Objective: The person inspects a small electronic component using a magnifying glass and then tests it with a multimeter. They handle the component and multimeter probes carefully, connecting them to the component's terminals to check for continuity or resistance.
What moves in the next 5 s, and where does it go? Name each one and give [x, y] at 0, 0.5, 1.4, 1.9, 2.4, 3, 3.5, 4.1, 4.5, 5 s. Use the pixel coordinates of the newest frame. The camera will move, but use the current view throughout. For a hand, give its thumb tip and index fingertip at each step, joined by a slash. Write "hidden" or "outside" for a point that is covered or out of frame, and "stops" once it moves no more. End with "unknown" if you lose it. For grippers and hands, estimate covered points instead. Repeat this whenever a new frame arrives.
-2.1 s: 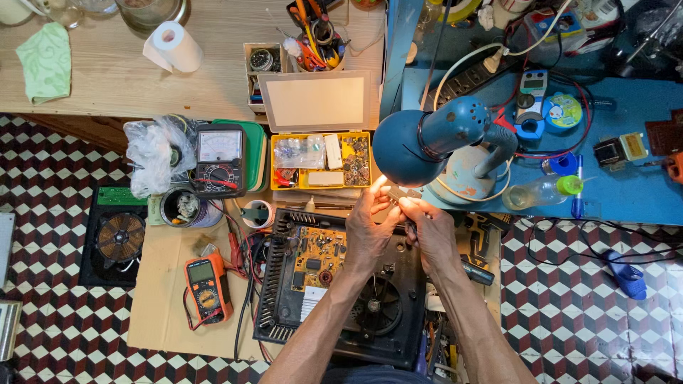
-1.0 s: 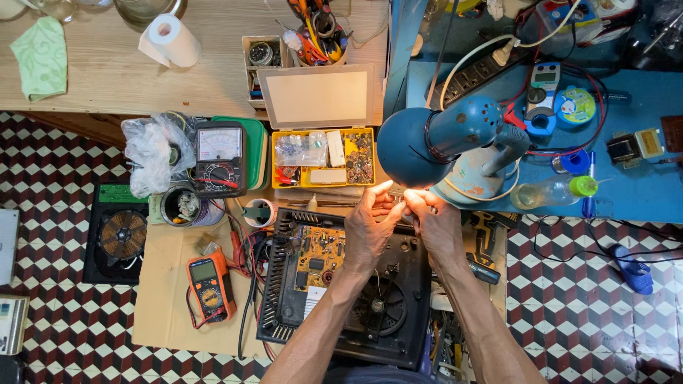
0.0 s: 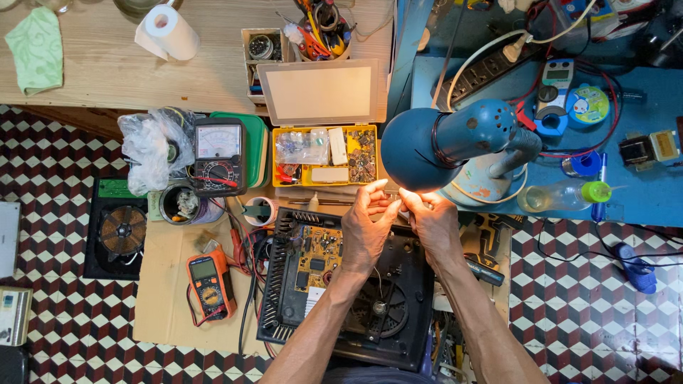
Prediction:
small flat bridge rectifier with metal pins: [392, 192] [391, 191] [391, 193] [391, 193] [392, 193] [423, 194] [424, 184] [424, 184] hidden hidden
small black electronic components with pins: hidden hidden hidden hidden hidden [445, 252] [456, 265] [413, 220] [415, 208] [408, 194]
left hand: [401, 205]/[384, 182] [397, 203]/[381, 182] [398, 204]/[381, 184] [397, 205]/[382, 183] [400, 207]/[384, 180] [416, 189]/[403, 176] [421, 157]/[417, 146] [417, 240]/[406, 199] [416, 220]/[408, 196] [393, 184]/[396, 181]
right hand: [405, 191]/[400, 206] [402, 192]/[400, 204] [402, 193]/[401, 207] [402, 193]/[401, 207] [403, 194]/[400, 207] [447, 235]/[438, 220] [467, 247]/[456, 235] [437, 205]/[417, 194] [433, 192]/[417, 185] [429, 197]/[417, 198]

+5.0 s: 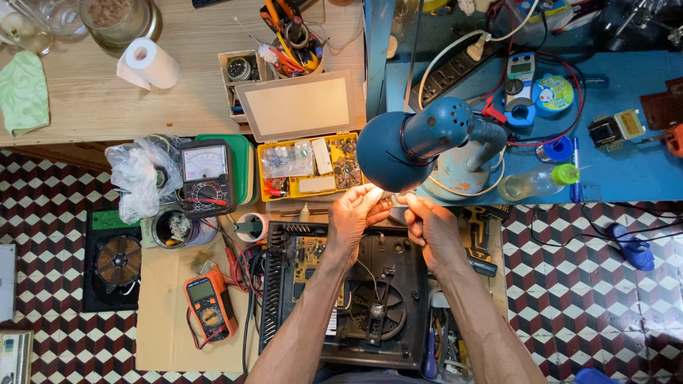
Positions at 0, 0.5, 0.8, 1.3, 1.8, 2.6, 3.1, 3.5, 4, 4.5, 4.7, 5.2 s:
small black electronic components with pins: [392, 199] [389, 198] [391, 199] [390, 200] [392, 202] [387, 205] [390, 206] [391, 213] [377, 231] [342, 275] [332, 291] [438, 272]
left hand: [375, 191]/[379, 188] [375, 192]/[384, 188] [379, 198]/[382, 189] [379, 201]/[383, 191] [387, 199]/[386, 193] [373, 187]/[392, 192] [376, 190]/[396, 198] [383, 202]/[395, 206] [361, 214]/[374, 212] [332, 244]/[346, 240] [322, 256]/[338, 256] [427, 271]/[440, 277]
right hand: [411, 200]/[401, 202] [403, 198]/[403, 206] [403, 197]/[402, 202] [401, 199]/[397, 204] [400, 203]/[393, 201] [399, 202]/[394, 203] [403, 204]/[397, 208] [399, 212]/[395, 220] [384, 244]/[377, 232] [343, 314]/[334, 286] [336, 330]/[329, 303] [460, 297]/[459, 282]

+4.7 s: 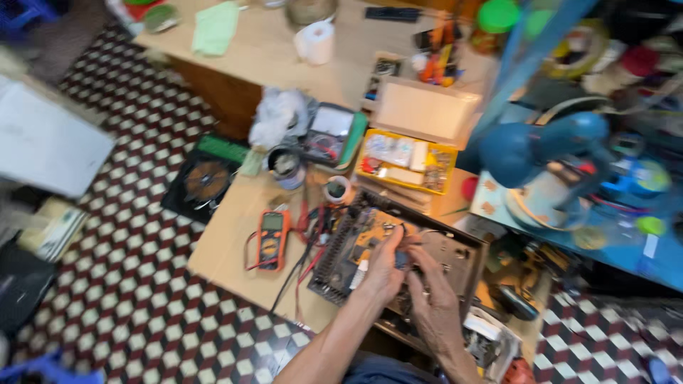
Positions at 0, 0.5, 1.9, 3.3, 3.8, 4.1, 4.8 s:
small black electronic components with pins: [402, 252] [500, 272] [481, 364] outside [610, 366] [617, 321] [511, 283]
black magnifying glass on a stand: outside outside outside outside outside outside [678, 92]
red corded power drill: [520, 372] [520, 372] [512, 353] [473, 281] stops
left hand: [396, 228]/[408, 234] [492, 265]/[499, 277] [485, 351]/[485, 357] [500, 382]/outside [607, 364]/[607, 376] [609, 315]/[611, 327] [504, 274]/[515, 280]
right hand: [407, 274]/[410, 249] [515, 300]/[513, 293] [483, 351]/[493, 339] outside outside/[670, 306] outside [651, 80]/[640, 83]

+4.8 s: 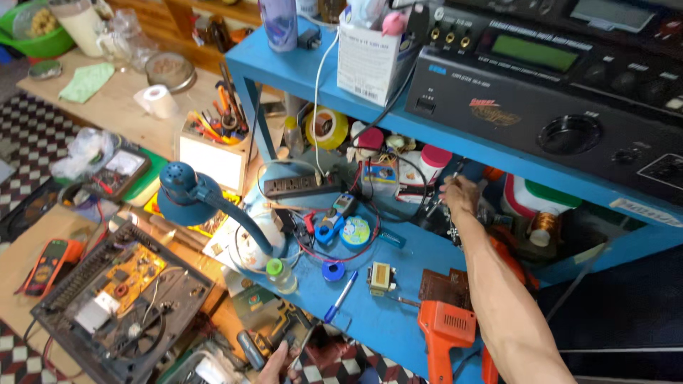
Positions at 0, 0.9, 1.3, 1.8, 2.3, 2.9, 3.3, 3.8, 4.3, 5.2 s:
small black electronic components with pins: [290, 352] [292, 367] [290, 373] outside outside [95, 368] [126, 271] [196, 247] [203, 245] [196, 247]
black magnifying glass on a stand: [450, 192] [474, 195] [413, 211] outside outside outside [140, 339] [168, 287] [173, 252] [167, 257]
left hand: [284, 340]/[298, 350] [282, 374]/[291, 373] [277, 378]/[292, 380] outside outside [81, 368]/[103, 370] [116, 266]/[136, 267] [184, 248]/[201, 244] [196, 245]/[207, 244] [186, 245]/[200, 245]
right hand: [449, 180]/[443, 180] [473, 188]/[464, 188] [419, 220]/[401, 218] outside outside outside outside/[161, 373] [163, 333]/[188, 317] [173, 295]/[192, 279] [168, 299]/[185, 280]

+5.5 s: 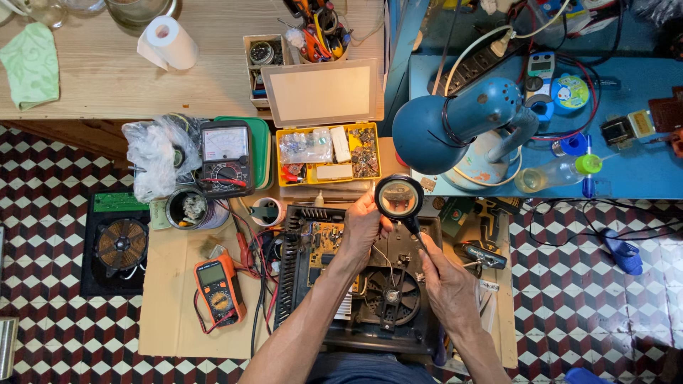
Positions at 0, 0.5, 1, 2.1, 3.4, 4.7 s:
small black electronic components with pins: [396, 198] [396, 199] [396, 199] [397, 200] [396, 201] [378, 243]
black magnifying glass on a stand: [411, 223] [410, 224] [410, 224] [410, 224] [410, 226] [463, 255]
left hand: [389, 201]/[394, 192] [389, 204]/[392, 195] [389, 206]/[393, 198] [387, 207]/[393, 198] [389, 205]/[392, 204] [377, 237]/[376, 232]
right hand: [422, 260]/[424, 234] [422, 260]/[423, 234] [421, 260]/[423, 235] [420, 261]/[422, 237] [421, 263]/[422, 237] [466, 298]/[471, 278]

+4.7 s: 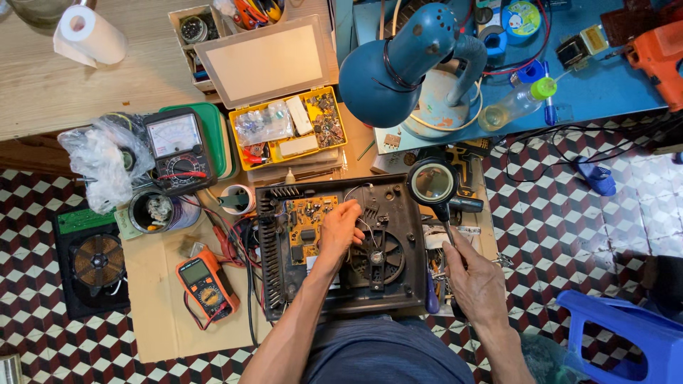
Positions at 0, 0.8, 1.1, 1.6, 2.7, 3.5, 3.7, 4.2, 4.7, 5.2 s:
small black electronic components with pins: [359, 214] [343, 219] [348, 217] [356, 212] [364, 165] [366, 159] [368, 159] stops
black magnifying glass on a stand: [441, 209] [435, 209] [428, 213] [420, 213] [380, 184] [383, 179] stops
left hand: [357, 208]/[356, 203] [330, 192]/[349, 190] [344, 199]/[352, 184] [352, 201]/[360, 187] [349, 162]/[359, 155] [360, 162]/[364, 148] [359, 166]/[363, 145] [357, 160]/[362, 148] stops
right hand: [449, 251]/[452, 231] [440, 249]/[443, 229] [436, 254]/[437, 235] [429, 256]/[429, 235] [393, 220]/[393, 196] [399, 213]/[396, 189] stops

